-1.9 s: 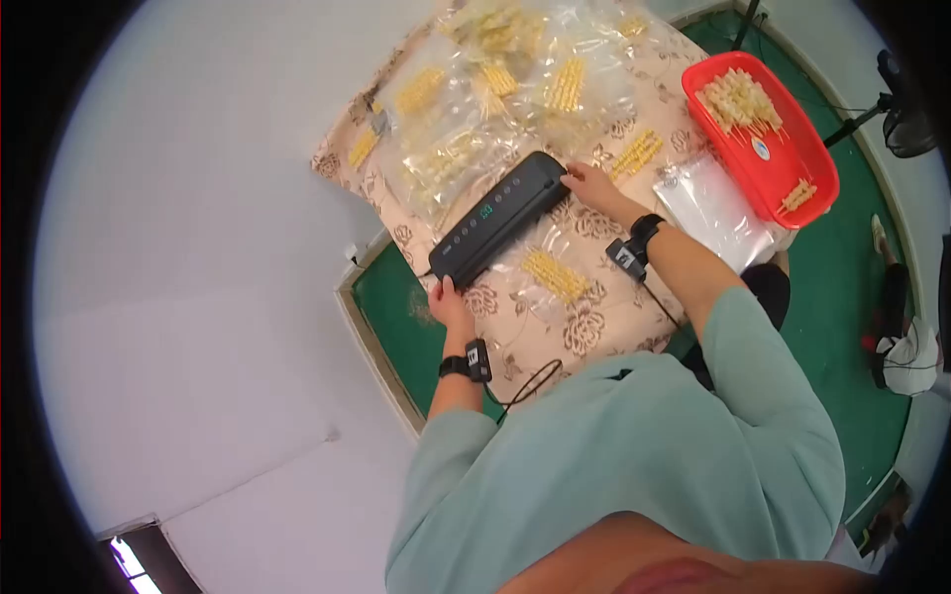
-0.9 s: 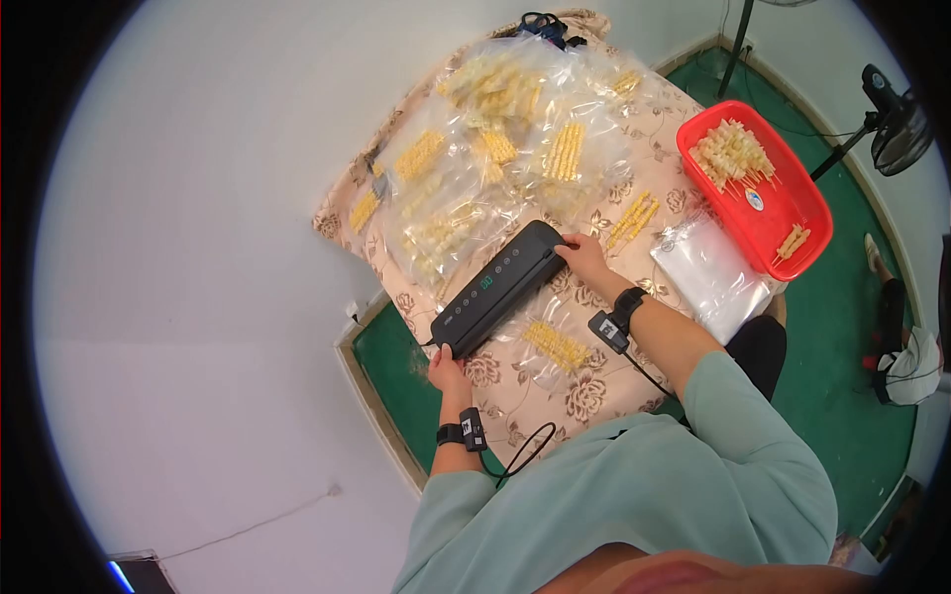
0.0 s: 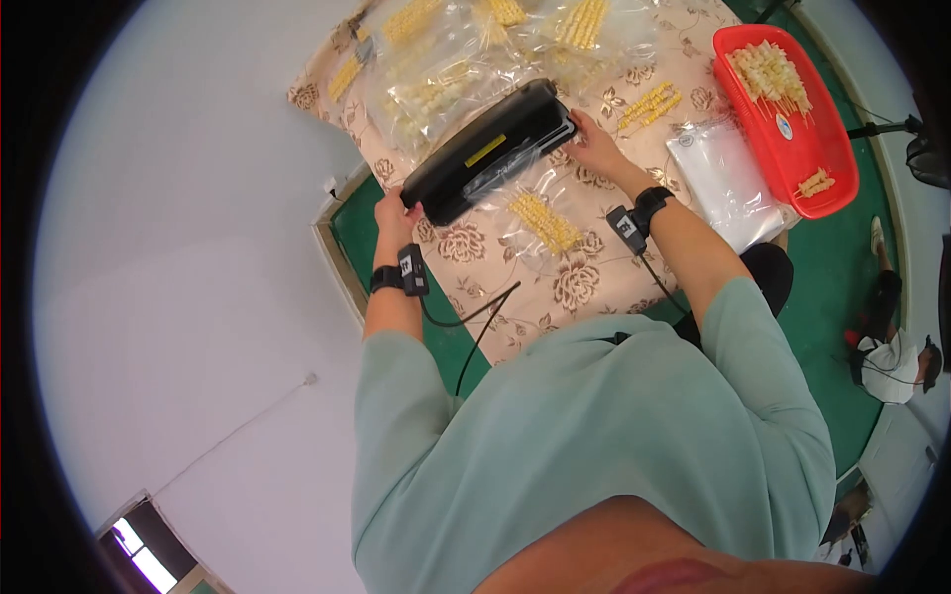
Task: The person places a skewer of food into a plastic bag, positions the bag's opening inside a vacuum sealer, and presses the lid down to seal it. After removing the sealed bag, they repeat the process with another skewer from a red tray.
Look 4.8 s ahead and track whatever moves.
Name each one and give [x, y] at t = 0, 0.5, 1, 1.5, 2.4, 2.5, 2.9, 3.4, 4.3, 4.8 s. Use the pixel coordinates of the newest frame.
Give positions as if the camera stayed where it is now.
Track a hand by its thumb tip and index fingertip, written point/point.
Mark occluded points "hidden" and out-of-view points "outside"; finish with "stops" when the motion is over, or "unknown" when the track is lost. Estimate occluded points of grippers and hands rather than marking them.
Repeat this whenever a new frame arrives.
clear bag of corn skewers: [542, 220] [542, 220] [540, 241] [576, 258] [602, 258] [616, 252] [664, 262] [656, 220] [574, 17] [574, 17]
left hand: [398, 183]/[401, 189] [387, 182]/[396, 188] [512, 242]/[514, 242] [552, 254]/[556, 247] [574, 277]/[588, 270] [586, 269]/[599, 263] [640, 275]/[644, 260] [642, 249]/[648, 233] [537, 18]/[522, 14] [460, 148]/[434, 119]
right hand: [563, 146]/[573, 110] [568, 163]/[575, 136] [570, 241]/[573, 220] [609, 210]/[607, 206] [674, 224]/[664, 219] [696, 226]/[685, 221] [745, 267]/[735, 257] [780, 303]/[780, 297] [779, 278]/[780, 275] [765, 268]/[768, 264]

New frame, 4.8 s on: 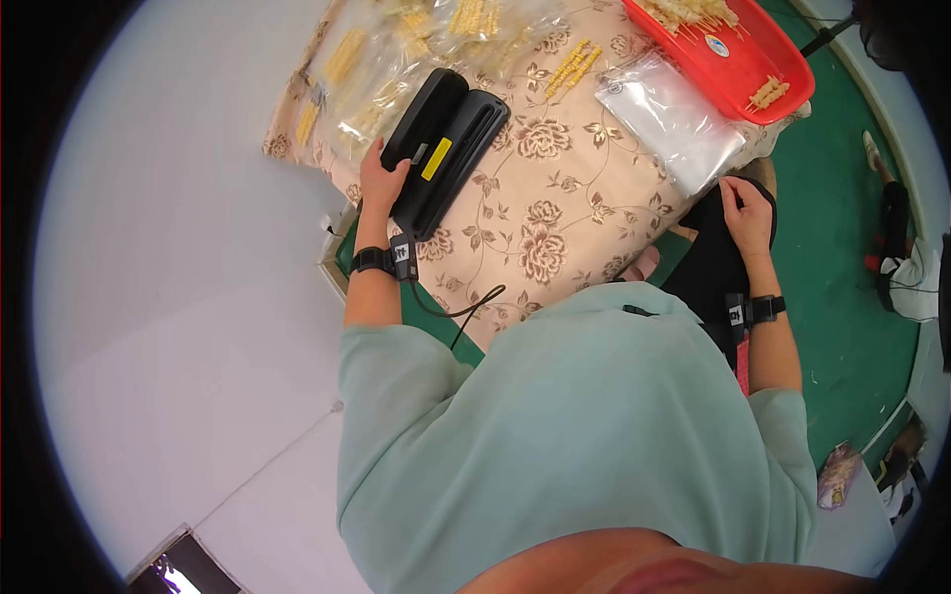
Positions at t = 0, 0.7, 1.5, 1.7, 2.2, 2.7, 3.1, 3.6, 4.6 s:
clear plastic bag: hidden hidden [674, 119] [671, 120] [684, 129] [731, 195] [622, 204] [557, 222] [574, 185]
left hand: [402, 156]/[375, 137] [415, 132]/[402, 120] [472, 184]/[475, 181] [486, 197]/[488, 191] [505, 190]/[507, 183] [560, 201]/[563, 193] [566, 219]/[576, 204] [570, 246]/[575, 246] [580, 230]/[585, 236]
right hand: [725, 185]/[728, 180] [718, 186]/[721, 183] [704, 154]/[740, 146] [710, 153]/[736, 167] [732, 164]/[731, 171] [788, 229]/[772, 219] [697, 216]/[681, 211] [595, 224]/[598, 226] [641, 186]/[642, 184]

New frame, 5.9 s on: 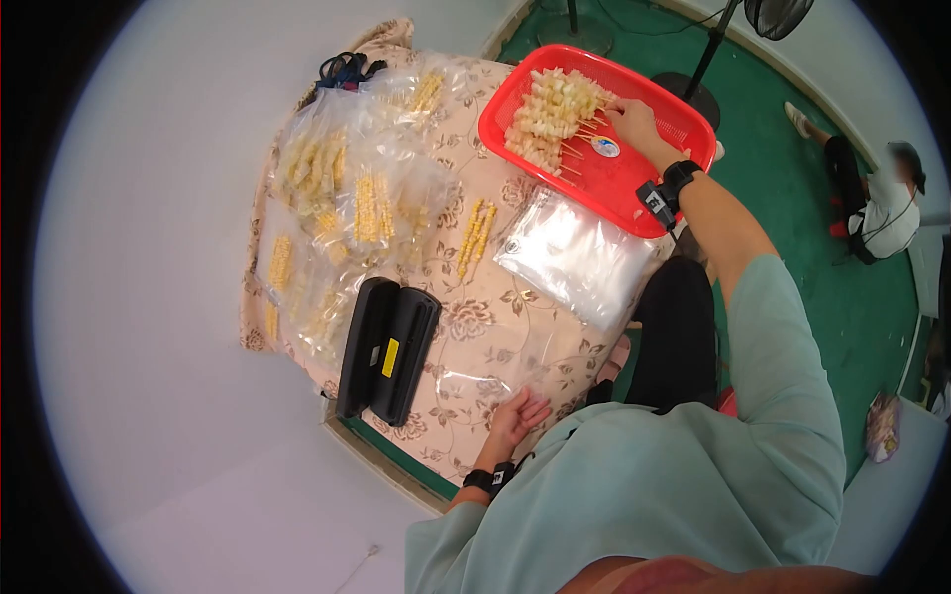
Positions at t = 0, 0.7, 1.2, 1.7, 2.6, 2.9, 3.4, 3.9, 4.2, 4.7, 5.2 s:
clear plastic bag: [498, 361] [494, 360] [490, 365] [497, 368] [504, 374] [508, 374] [516, 378] [513, 379] [514, 377] [511, 372] [508, 368]
skewer of pale food pieces: [572, 92] [585, 273] [583, 373] [573, 374] [563, 384] [553, 373] [533, 352] [500, 350] stops
left hand: [524, 389]/[531, 390] [518, 386]/[527, 387] [521, 392]/[528, 391] [524, 396]/[528, 394] [530, 398]/[537, 397] [539, 404]/[548, 405] [551, 410]/[558, 411] [551, 404]/[556, 406] [549, 403]/[556, 405] [542, 401]/[547, 400] [541, 400]/[544, 401]
right hand: [605, 113]/[607, 108] [638, 306]/[633, 304] [628, 392]/[627, 393] [612, 396]/[612, 394] [602, 401]/[599, 395] [591, 390]/[588, 384] [574, 374]/[576, 370] [562, 373]/[553, 357] [565, 374]/[556, 357] [628, 205]/[626, 204] [603, 120]/[605, 117]

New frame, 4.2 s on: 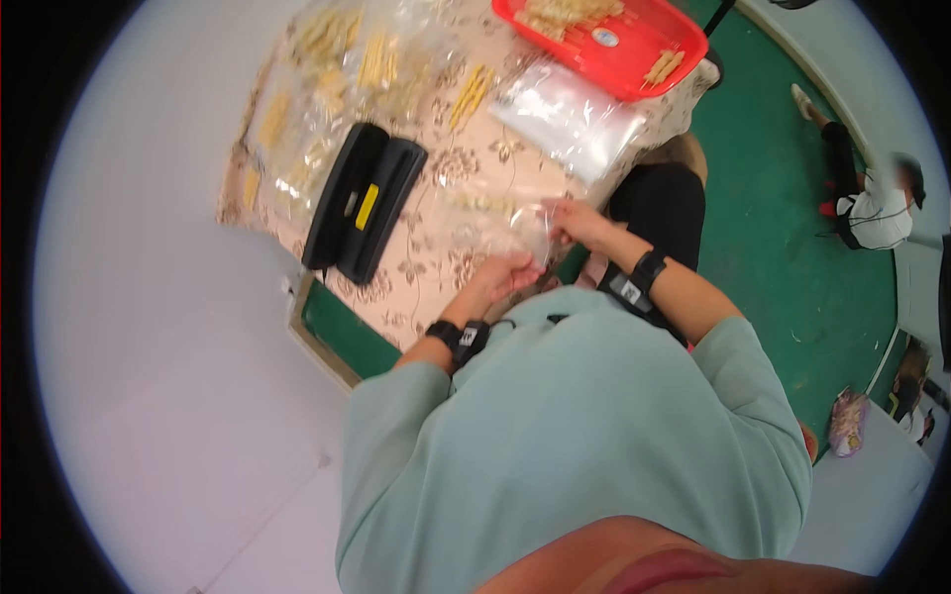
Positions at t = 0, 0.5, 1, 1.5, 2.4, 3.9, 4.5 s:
skewer of pale food pieces: hidden hidden outside outside [581, 234] [485, 211] [474, 213]
right hand: [547, 219]/[539, 207] [620, 59]/[619, 63] [606, 14]/[608, 14] [605, 16]/[608, 19] [625, 247]/[625, 248] [520, 221]/[520, 221] [599, 103]/[599, 107]

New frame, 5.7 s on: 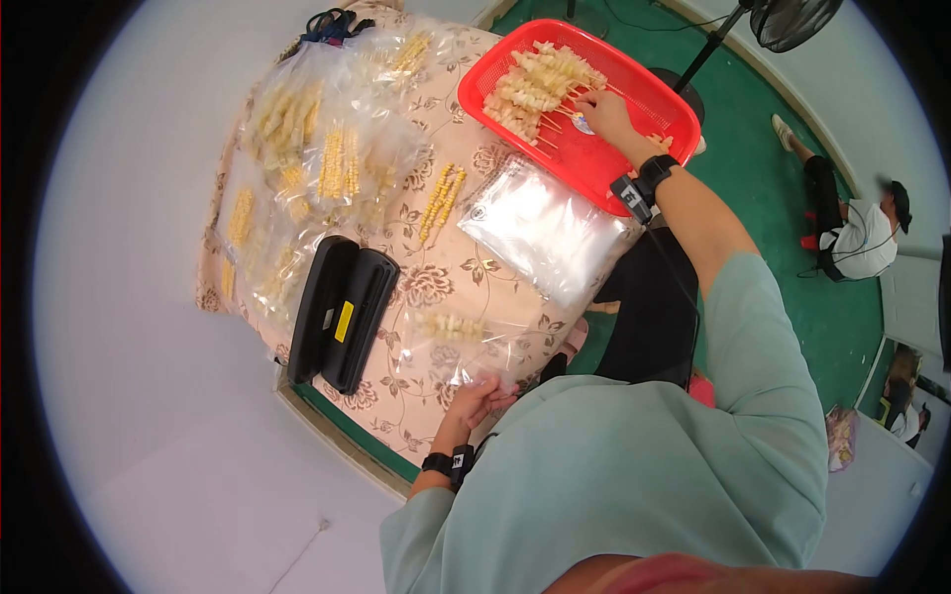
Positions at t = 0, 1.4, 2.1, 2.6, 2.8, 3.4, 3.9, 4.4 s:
skewer of pale food pieces: [547, 79] [538, 390] [458, 364] [443, 366] [441, 363] [437, 371] hidden hidden
left hand: [493, 378]/[499, 377] [497, 377]/[500, 378] [499, 375]/[502, 374] [496, 373]/[501, 375] [496, 373]/[500, 375] [468, 405]/[476, 408] [481, 323]/[482, 304] [450, 324]/[452, 321]
right hand: [577, 104]/[578, 100] [587, 380]/[586, 374] [507, 355]/[504, 350] [487, 357]/[484, 350] [487, 355]/[482, 348] [531, 338]/[523, 335] [510, 376]/[519, 381] [528, 337]/[530, 339]

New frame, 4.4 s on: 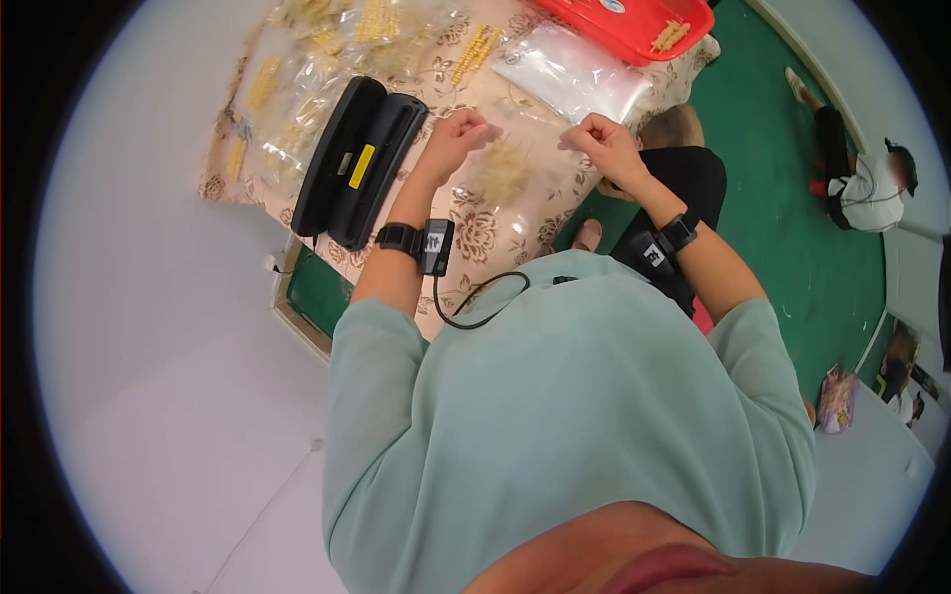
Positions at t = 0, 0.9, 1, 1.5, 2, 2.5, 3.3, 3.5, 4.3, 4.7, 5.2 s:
clear plastic bag: [511, 163] [488, 177] [489, 175] [478, 177] [449, 204] [431, 206] stops
left hand: [488, 129]/[489, 129] [459, 171]/[469, 157] [471, 171]/[479, 154] [452, 166]/[462, 157] [416, 199]/[425, 189] [394, 202]/[401, 202] [387, 207]/[393, 207] [388, 207]/[394, 206] [387, 206]/[393, 206] [375, 210]/[384, 212] [298, 193]/[289, 197]
right hand: [571, 135]/[571, 141] [512, 109]/[512, 110] [512, 109]/[512, 111] [505, 132]/[499, 139] [459, 155]/[460, 165] [434, 162]/[443, 169] unknown

